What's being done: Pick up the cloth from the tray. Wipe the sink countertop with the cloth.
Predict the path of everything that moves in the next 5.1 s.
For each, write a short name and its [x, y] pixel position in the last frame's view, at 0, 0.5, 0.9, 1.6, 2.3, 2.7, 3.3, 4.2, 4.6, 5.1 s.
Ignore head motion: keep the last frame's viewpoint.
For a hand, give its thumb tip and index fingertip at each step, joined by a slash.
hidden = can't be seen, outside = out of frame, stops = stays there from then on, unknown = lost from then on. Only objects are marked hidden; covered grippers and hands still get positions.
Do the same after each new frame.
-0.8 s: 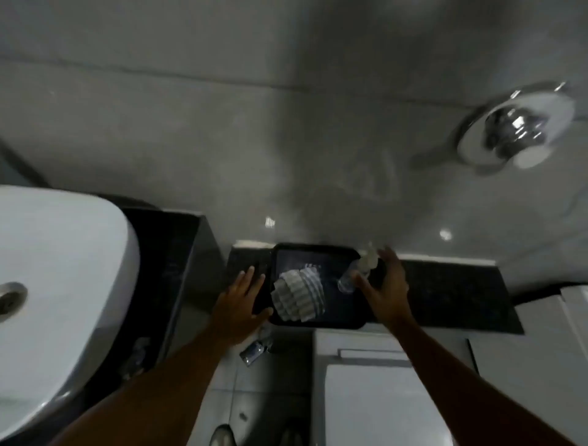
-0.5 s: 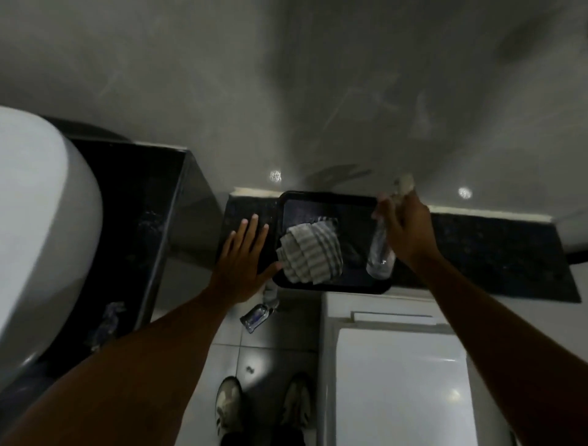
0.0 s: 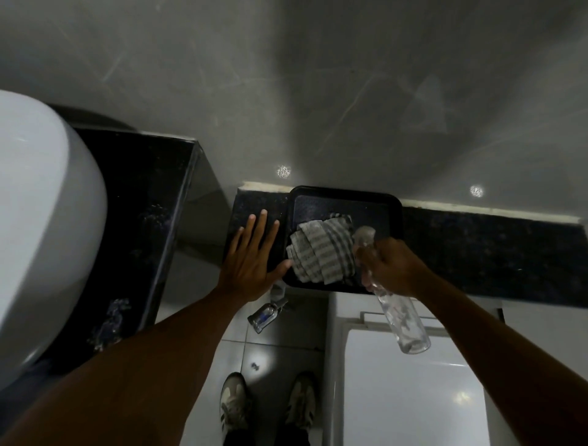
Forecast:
grey and white checked cloth: [322, 250] [322, 250] [322, 250] [322, 250] [225, 228] [148, 245] outside outside [156, 214] outside
clear spray bottle: [393, 299] [381, 273] [399, 219] stops
left hand: [288, 258]/[273, 222] [287, 259]/[273, 222] [288, 258]/[273, 223] [303, 278]/[300, 245] [220, 324]/[219, 285] outside outside outside outside outside
right hand: [356, 246]/[359, 266] [355, 225]/[356, 241] [393, 200]/[395, 194] [331, 269]/[354, 250] [224, 246]/[239, 215] [112, 286]/[125, 243] outside outside [120, 243]/[130, 211] outside

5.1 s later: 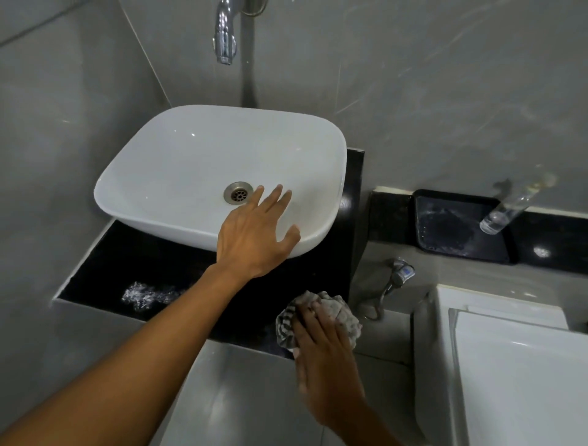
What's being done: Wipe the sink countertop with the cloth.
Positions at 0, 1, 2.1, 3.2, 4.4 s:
grey and white checked cloth: [318, 322] [100, 275] [108, 264] [100, 270] [285, 314]
left hand: [295, 223]/[287, 189] [103, 272]/[105, 253] [123, 257]/[122, 242] [109, 259]/[109, 247] [283, 344]/[267, 312]
right hand: [292, 359]/[287, 322] [277, 186]/[308, 157] [281, 183]/[308, 159] [285, 181]/[306, 170] [289, 345]/[280, 305]

